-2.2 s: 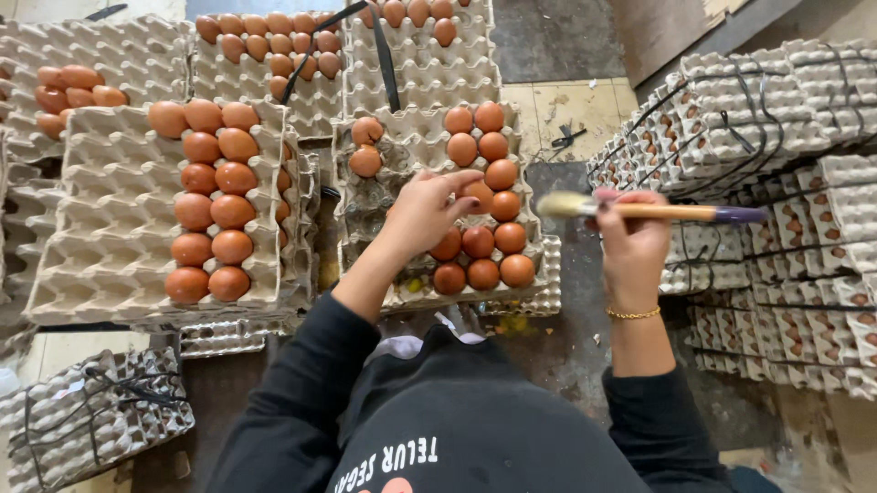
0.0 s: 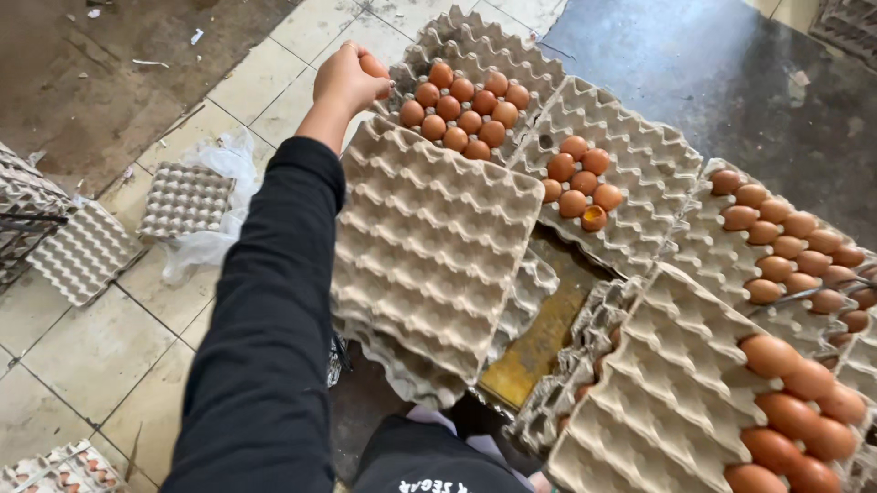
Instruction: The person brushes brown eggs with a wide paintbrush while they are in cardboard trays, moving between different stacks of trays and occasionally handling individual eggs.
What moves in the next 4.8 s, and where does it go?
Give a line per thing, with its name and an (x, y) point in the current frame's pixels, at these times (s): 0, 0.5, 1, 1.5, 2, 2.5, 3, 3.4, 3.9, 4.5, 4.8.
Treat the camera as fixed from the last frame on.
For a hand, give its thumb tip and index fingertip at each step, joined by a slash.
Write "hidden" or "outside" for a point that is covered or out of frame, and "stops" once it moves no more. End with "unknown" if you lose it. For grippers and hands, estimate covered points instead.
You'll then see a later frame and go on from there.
brown egg: outside outside outside outside outside outside outside outside outside (762, 377) (783, 404)
left hand: (387, 98)/(373, 70) (402, 102)/(403, 100) (558, 109)/(563, 96) outside outside outside outside outside outside (749, 391)/(787, 353) outside
right hand: (765, 440)/(765, 457) (785, 431)/(768, 384) outside outside outside outside outside outside outside outside outside

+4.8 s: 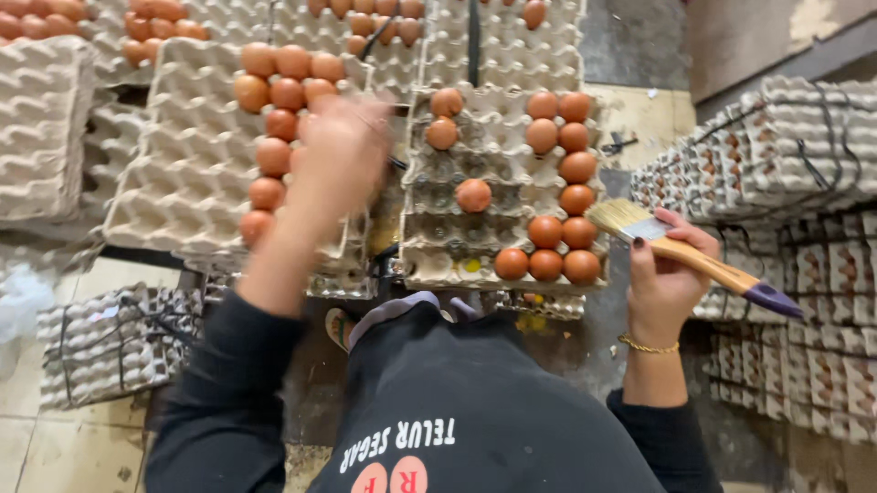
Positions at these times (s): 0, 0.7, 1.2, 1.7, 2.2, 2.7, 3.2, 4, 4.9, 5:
wide paintbrush with wooden handle: (692, 256) (692, 229) (673, 253) (710, 244) (654, 223) (639, 249) (655, 228) (725, 263) (746, 308) (744, 303)
brown egg: (545, 231) (561, 212) (528, 217) (512, 220) (493, 224) (475, 257) (390, 219) (244, 153) stops
brown egg: (511, 263) (511, 263) (511, 263) (521, 248) (533, 230) (503, 216) (245, 105) (251, 118) stops
left hand: (377, 131)/(385, 139) (547, 223)/(559, 191) (509, 218)/(519, 213) (531, 269)/(528, 255) (525, 236)/(531, 205) (486, 217)/(500, 224) (265, 121)/(248, 101) (350, 146)/(363, 132) (584, 297)/(600, 264) (583, 290)/(599, 263)
right hand: (643, 245)/(675, 245) (648, 219)/(675, 219) (604, 242)/(646, 239) (655, 229)/(695, 234) (616, 204)/(636, 211) (569, 245)/(612, 237) (615, 228)/(640, 219) (676, 247)/(706, 247) (698, 287)/(727, 294) (699, 282)/(725, 289)

